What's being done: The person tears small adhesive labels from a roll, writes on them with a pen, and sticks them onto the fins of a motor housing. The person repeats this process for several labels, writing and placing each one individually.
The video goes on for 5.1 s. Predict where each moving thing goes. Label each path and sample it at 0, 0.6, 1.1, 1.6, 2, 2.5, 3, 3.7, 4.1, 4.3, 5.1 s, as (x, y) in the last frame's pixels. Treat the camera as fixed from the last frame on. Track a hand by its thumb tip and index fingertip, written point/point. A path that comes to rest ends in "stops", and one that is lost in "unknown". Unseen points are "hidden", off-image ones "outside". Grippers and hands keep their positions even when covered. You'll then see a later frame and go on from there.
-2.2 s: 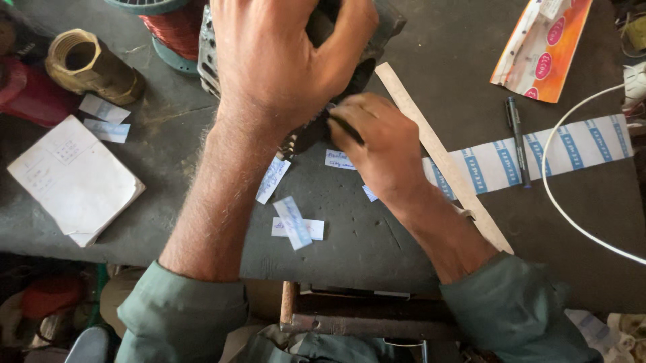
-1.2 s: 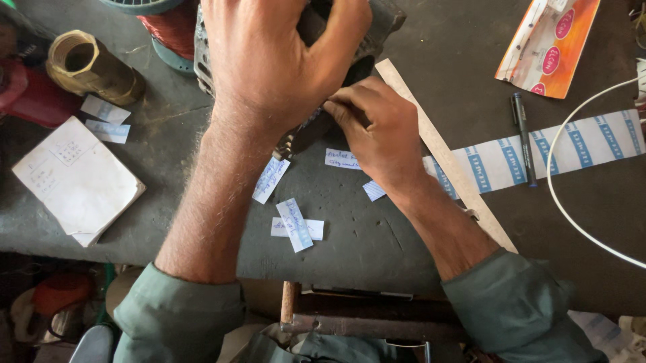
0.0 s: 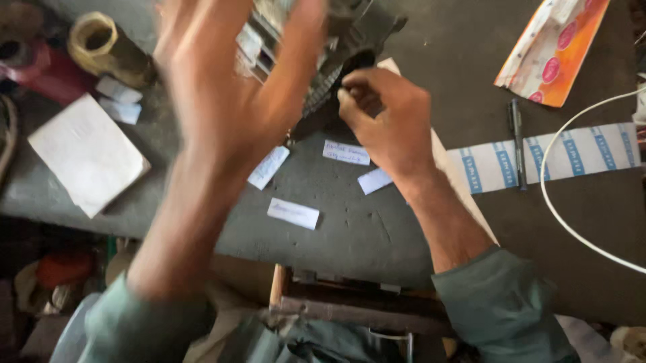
small blue-and-white adhesive label: hidden hidden hidden (432, 335) (435, 316) (295, 141) (320, 142) (317, 143) (323, 149) (335, 153) (353, 174)
black marker pen: (518, 143) (518, 143) (518, 143) (518, 143) (518, 143) (518, 143) (518, 143) (518, 143) (518, 143) (518, 143) (514, 85)
workbench drawer with metal handle: (361, 309) (361, 309) (361, 309) (355, 310) (357, 291) (361, 282) stops
left hand: (292, 47)/(280, 19) (309, 298)/(301, 278) (329, 325)/(306, 292) (383, 351)/(414, 340) (395, 335)/(426, 319) (293, 162)/(288, 146) (282, 161)/(285, 143) (283, 165)/(288, 150) (287, 167)/(297, 158) (293, 169)/(300, 158) (335, 188)/(335, 176)
right hand: (343, 92)/(348, 77) (339, 100)/(340, 84) (334, 103)/(335, 86) (335, 104)/(336, 88) (333, 109)/(333, 96) (318, 132)/(305, 137) (314, 138)/(310, 138) (309, 152)/(309, 126) (311, 159)/(308, 149) (303, 167)/(294, 147) (507, 108)/(518, 93)

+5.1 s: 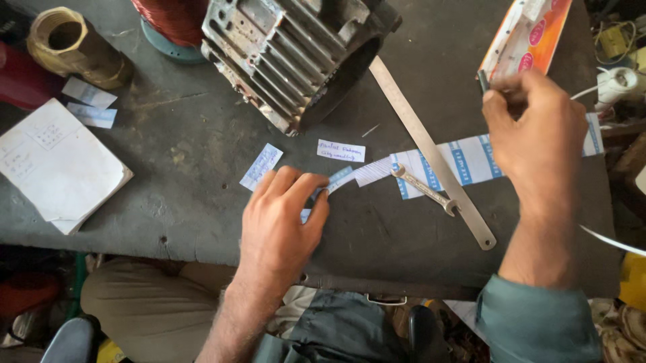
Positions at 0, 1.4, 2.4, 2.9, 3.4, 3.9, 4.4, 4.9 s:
small blue-and-white adhesive label: (338, 180) (330, 194) (335, 188) (336, 184) (336, 184) (337, 186) (337, 185) (330, 181)
black marker pen: (485, 85) (336, 181) (399, 174) (395, 184) (395, 183) (400, 184) (394, 186) (400, 188)
left hand: (322, 198)/(322, 186) (316, 187)/(314, 176) (333, 198)/(329, 182) (333, 200)/(319, 203) (335, 199)/(319, 202) (335, 200)/(319, 204) (332, 204)/(320, 201) (318, 187)/(320, 170)
right hand: (479, 107)/(487, 92) (376, 193)/(369, 162) (366, 185)/(362, 174) (362, 192)/(361, 181) (360, 188)/(359, 178) (364, 186)/(364, 178) (359, 192)/(360, 182) (368, 180)/(367, 164)

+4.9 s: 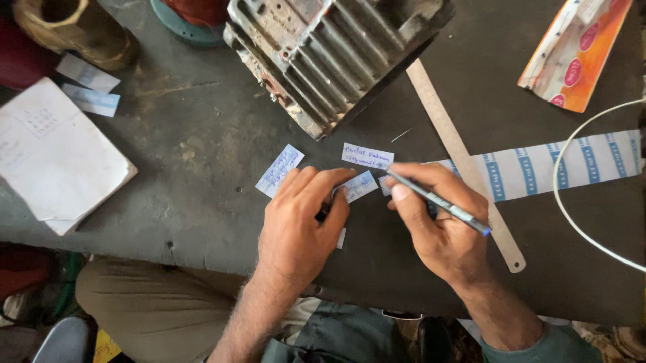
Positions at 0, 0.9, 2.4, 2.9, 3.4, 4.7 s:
small blue-and-white adhesive label: (357, 187) (355, 187) (352, 190) (357, 179) (383, 170) (383, 175)
black marker pen: (438, 202) (364, 251) (492, 146) stops
left hand: (343, 192)/(347, 173) (332, 189)/(338, 172) (340, 205)/(330, 175) (338, 197)/(331, 183) (341, 188)/(348, 180) (346, 190)/(352, 184)
right hand: (402, 189)/(401, 170) (359, 257)/(352, 235) (357, 202)/(355, 174) (359, 189)/(355, 175) (367, 183)/(358, 174) (367, 184)/(358, 175)

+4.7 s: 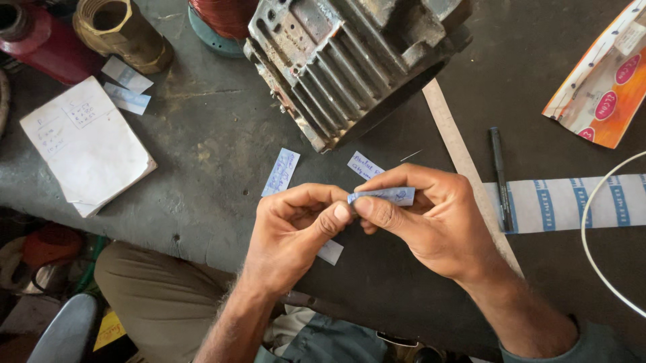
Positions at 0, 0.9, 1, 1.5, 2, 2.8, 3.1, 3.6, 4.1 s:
small blue-and-white adhesive label: (382, 197) (356, 203) (354, 199) (349, 228) (355, 227) (371, 183) (377, 183) (377, 194) (373, 192)
left hand: (344, 208)/(353, 202) (343, 210)/(340, 199) (342, 208)/(339, 198) (345, 212)/(342, 200) (344, 212)/(341, 201) (343, 207)/(347, 190) stops
right hand: (365, 204)/(359, 194) (358, 211)/(359, 198) (361, 212)/(357, 197) (362, 210)/(356, 198) (362, 204)/(354, 198) (369, 190)/(367, 175) (368, 193)/(369, 178) (364, 201)/(367, 192) (362, 201)/(364, 189)

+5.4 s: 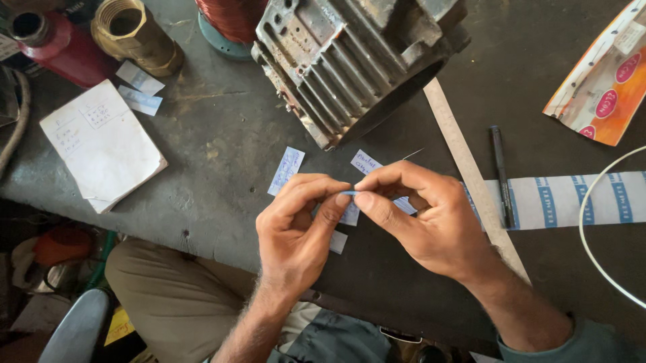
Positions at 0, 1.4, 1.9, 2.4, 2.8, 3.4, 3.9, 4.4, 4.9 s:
small blue-and-white adhesive label: (349, 207) (364, 216) (366, 212) (362, 204) (359, 205) (373, 223) (351, 200) (362, 201) (363, 199)
small steel wrench: hidden (470, 250) (421, 246) (406, 229) (404, 235) (446, 253) (455, 247) (435, 236) (417, 227)
left hand: (344, 201)/(344, 187) (360, 255)/(378, 229) (364, 272)/(374, 233) (360, 262)/(368, 227) (359, 262)/(367, 219) (363, 227)/(383, 214) (357, 232)/(357, 207) (371, 242)/(375, 222) (369, 257)/(372, 221)
right hand: (365, 203)/(362, 188) (462, 250)/(478, 244) (401, 245)/(407, 231) (400, 232)/(404, 218) (393, 237)/(396, 225) (429, 241)/(433, 225) (434, 236)/(439, 224) (414, 236)/(421, 215) (396, 230)/(398, 212)

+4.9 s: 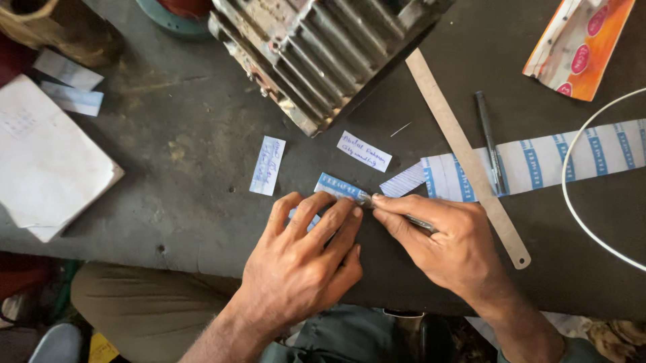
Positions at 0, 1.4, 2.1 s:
small blue-and-white adhesive label: (340, 189) (353, 208) (363, 197)
left hand: (356, 251)/(354, 212) (346, 211)/(356, 192) (345, 206)/(341, 183)
right hand: (381, 216)/(380, 197) (379, 212)/(382, 186) (365, 217)/(372, 183)

